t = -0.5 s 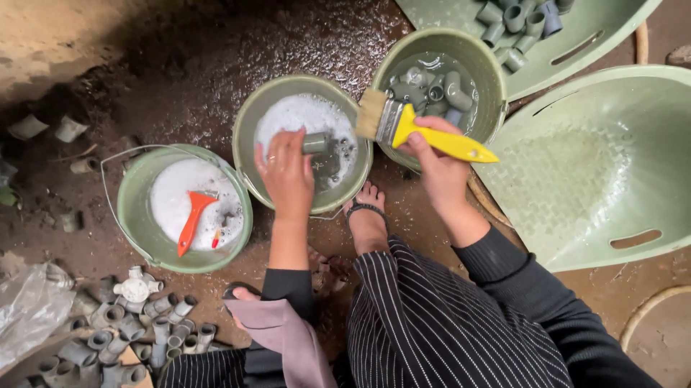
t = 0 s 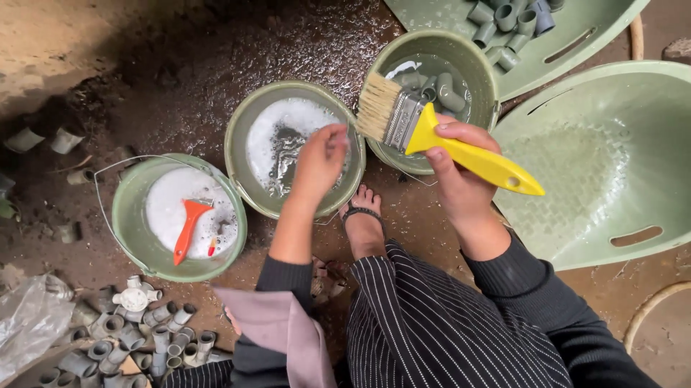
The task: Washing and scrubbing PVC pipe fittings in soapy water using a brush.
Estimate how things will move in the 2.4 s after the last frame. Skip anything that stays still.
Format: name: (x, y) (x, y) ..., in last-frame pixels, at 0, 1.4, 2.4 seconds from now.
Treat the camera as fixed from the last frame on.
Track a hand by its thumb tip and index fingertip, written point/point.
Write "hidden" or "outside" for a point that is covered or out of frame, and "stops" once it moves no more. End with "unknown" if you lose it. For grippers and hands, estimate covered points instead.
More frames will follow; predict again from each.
yellow-handled paintbrush: (443, 136) (333, 188) (340, 164)
grey PVC pipe fitting: hidden (279, 165) (295, 174)
left hand: (346, 146)/(344, 129) (280, 171)/(270, 153) (279, 168)/(297, 156)
right hand: (434, 144)/(445, 134) (333, 198)/(324, 190) (338, 172)/(334, 163)

